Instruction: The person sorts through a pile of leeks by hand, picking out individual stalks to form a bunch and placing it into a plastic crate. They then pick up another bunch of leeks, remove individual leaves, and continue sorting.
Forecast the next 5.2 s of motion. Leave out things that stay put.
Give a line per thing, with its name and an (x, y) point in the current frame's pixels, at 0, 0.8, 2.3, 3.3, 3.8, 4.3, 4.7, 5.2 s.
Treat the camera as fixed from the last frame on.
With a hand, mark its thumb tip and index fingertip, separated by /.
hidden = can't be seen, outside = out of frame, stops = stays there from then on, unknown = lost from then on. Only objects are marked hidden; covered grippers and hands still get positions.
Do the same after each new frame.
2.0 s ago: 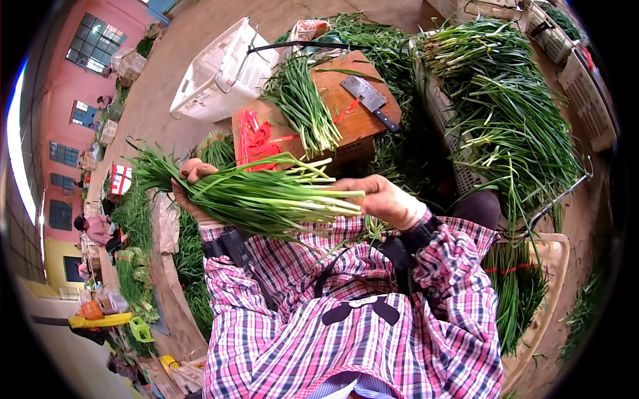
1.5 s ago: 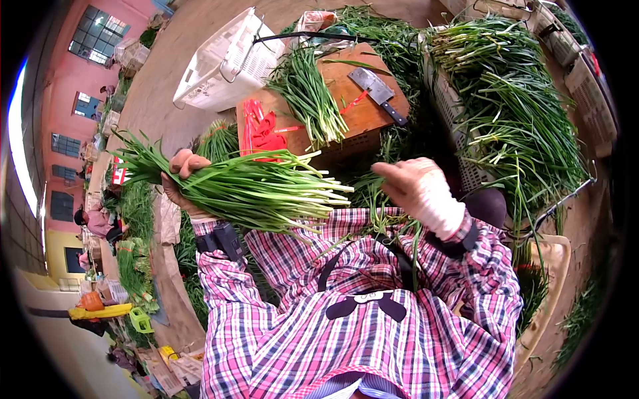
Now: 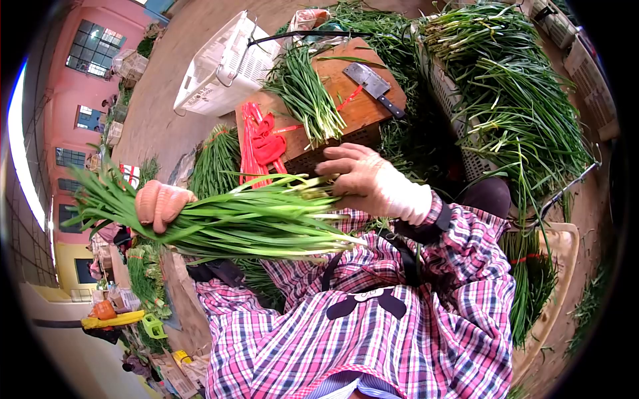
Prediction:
bunch of trimmed leeks: (230, 219) (227, 200) (260, 93) (288, 146) (253, 152) (255, 157) (261, 148) (266, 151)
left hand: (141, 217)/(145, 224) (140, 173)/(158, 174) (285, 93)/(275, 83) (250, 96)/(264, 96) (185, 141)/(190, 139) (198, 150)/(206, 145) (198, 166)/(209, 158) (201, 169)/(212, 160)
right hand: (341, 207)/(341, 193) (331, 226)/(291, 205) (292, 159)/(314, 98) (346, 170)/(344, 163) (390, 170)/(384, 153) (307, 169)/(312, 174) (335, 213)/(337, 220) (312, 165)/(318, 145)

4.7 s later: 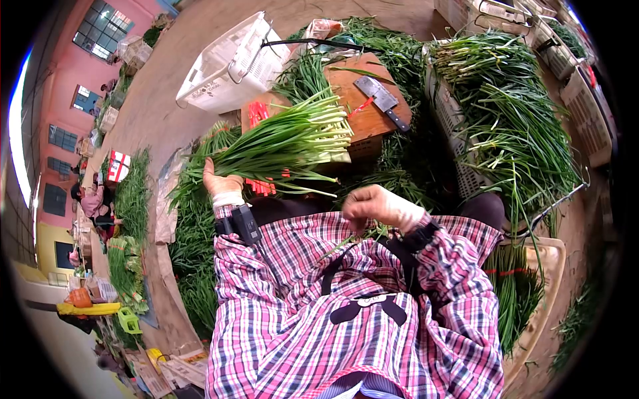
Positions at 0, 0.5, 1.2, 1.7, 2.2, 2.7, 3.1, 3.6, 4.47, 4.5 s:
bunch of trimmed leeks: (272, 145) (276, 148) (277, 149) (288, 164) (265, 158) (271, 162) (266, 166) (279, 167) (273, 182) (275, 185)
left hand: (205, 154)/(217, 148) (208, 158)/(221, 151) (211, 160)/(222, 152) (205, 136)/(216, 131) (195, 136)/(201, 129) (205, 134)/(213, 123) (193, 145)/(192, 142) (196, 160)/(200, 146) (191, 167)/(191, 153) (191, 167)/(190, 152)
right hand: (348, 211)/(348, 219) (330, 163)/(337, 145) (397, 184)/(389, 165) (348, 175)/(331, 164) (417, 189)/(414, 174) (338, 177)/(338, 181) (403, 211)/(398, 188) (328, 193)/(329, 184) (369, 182)/(365, 169) (358, 182)/(354, 170)

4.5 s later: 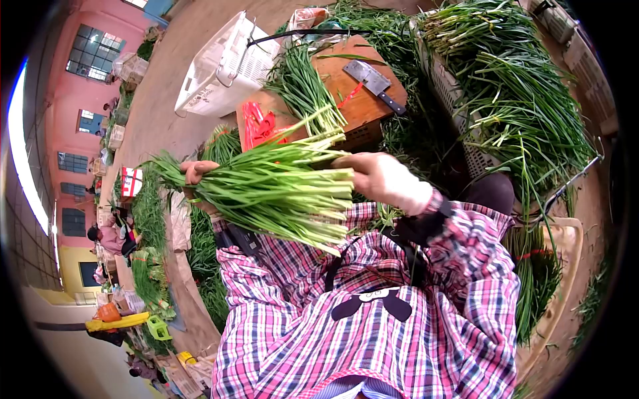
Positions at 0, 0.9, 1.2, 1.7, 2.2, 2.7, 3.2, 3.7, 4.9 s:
bunch of trimmed leeks: (266, 190) (252, 219) (251, 208) (247, 196) (225, 162) (270, 146) (269, 159) (259, 163) (264, 168)
left hand: (181, 185)/(179, 171) (161, 203)/(158, 206) (163, 193)/(164, 190) (160, 187)/(159, 171) (178, 135)/(188, 128) (238, 109)/(260, 105) (193, 130)/(211, 133) (183, 157)/(198, 152) (196, 177)/(204, 171)
right hand: (341, 181)/(339, 168) (337, 184)/(322, 181) (349, 199)/(327, 194) (378, 191)/(372, 169) (396, 157)/(396, 159) (331, 176)/(317, 152) (369, 191)/(366, 183) (351, 189)/(343, 164) (383, 196)/(379, 188)

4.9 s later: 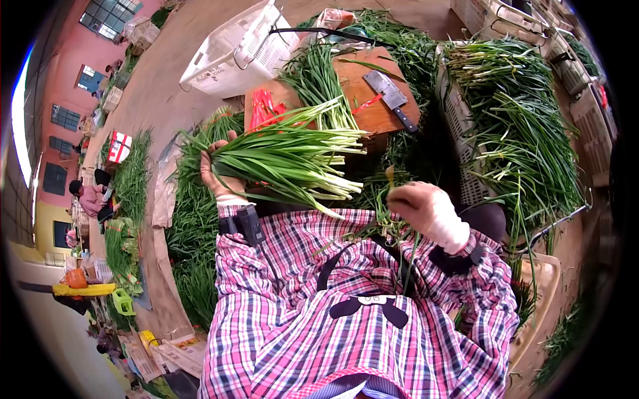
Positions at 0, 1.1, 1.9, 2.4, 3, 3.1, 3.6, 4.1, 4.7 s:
bunch of trimmed leeks: (275, 158) (272, 159) (268, 157) (249, 143) (408, 99) (425, 107) (409, 147) (346, 95) (307, 91)
left hand: (202, 153)/(213, 149) (191, 144)/(214, 124) (178, 137)/(191, 140) (185, 89)/(200, 99) (432, 67)/(429, 72) (442, 79)/(437, 82) (370, 145)/(361, 128) (336, 147)/(324, 115) (317, 115)/(310, 111)
right hand: (396, 207)/(394, 199) (366, 184)/(367, 166) (386, 193)/(383, 163) (402, 189)/(400, 156) (397, 126)/(384, 100) (400, 127)/(388, 112) (431, 135)/(410, 115) (346, 75)/(343, 79) (298, 79)/(320, 70)

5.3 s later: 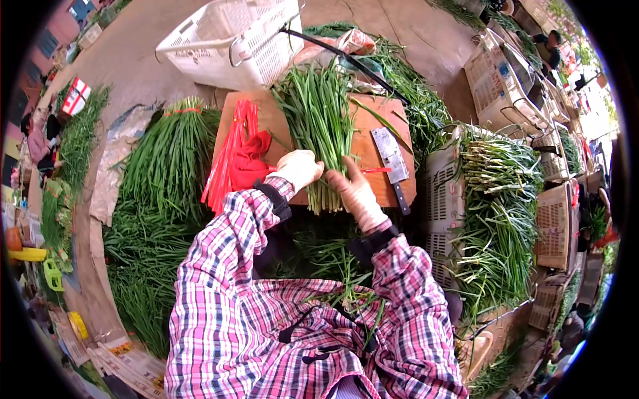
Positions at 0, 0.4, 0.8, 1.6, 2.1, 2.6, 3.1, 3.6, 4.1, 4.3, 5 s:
bunch of trimmed leeks: (321, 135) (329, 126) (344, 125) (344, 144) stops
bunch of untrimmed leeks: hidden hidden hidden hidden hidden (486, 289) (473, 283) stops
left hand: (322, 165)/(308, 164) (338, 150)/(316, 156) (335, 150)/(319, 152) (416, 221)/(409, 209) (438, 278)/(432, 280) (445, 257)/(448, 265) (453, 255)/(455, 258) (463, 267)/(466, 265) (466, 265)/(466, 264) (467, 263)/(466, 252) (460, 255)/(465, 255)
right hand: (329, 172)/(345, 158) (331, 181)/(344, 162) (342, 196)/(355, 176) (501, 304)/(500, 305) (491, 308)/(492, 309) (487, 284)/(492, 269) (473, 259)/(485, 226) (461, 276)/(464, 265) (492, 245)/(512, 215) (486, 238)/(500, 215) (480, 277)/(483, 257)

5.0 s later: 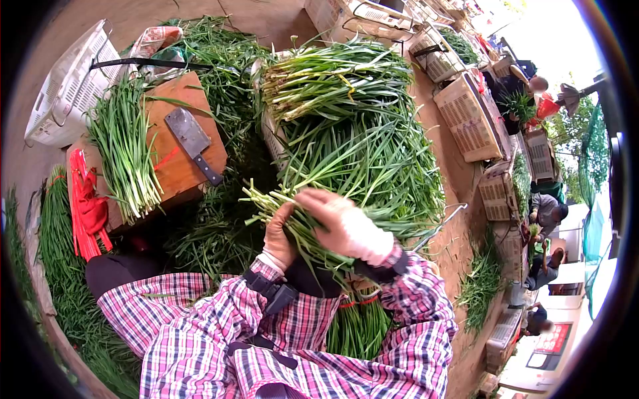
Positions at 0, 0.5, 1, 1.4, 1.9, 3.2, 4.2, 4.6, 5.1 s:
bunch of untrimmed leeks: (319, 227) (328, 232) (320, 231) (319, 233) (318, 234) (310, 248) (288, 234) (293, 245) (286, 246)
left hand: (287, 204)/(300, 200) (280, 206)/(294, 203) (283, 209)/(299, 208) (282, 210)/(295, 207) (285, 218)/(298, 198) (247, 216)/(261, 205) (240, 210)/(256, 189) (238, 217)/(256, 196) (237, 215)/(251, 202)
right hand: (320, 224)/(302, 197) (377, 192)/(378, 187) (337, 167)/(332, 153) (327, 190)/(329, 176) (314, 217)/(319, 210) (417, 212)/(418, 200) (322, 147)/(324, 146) (339, 172)/(345, 170) (280, 188)/(282, 144)

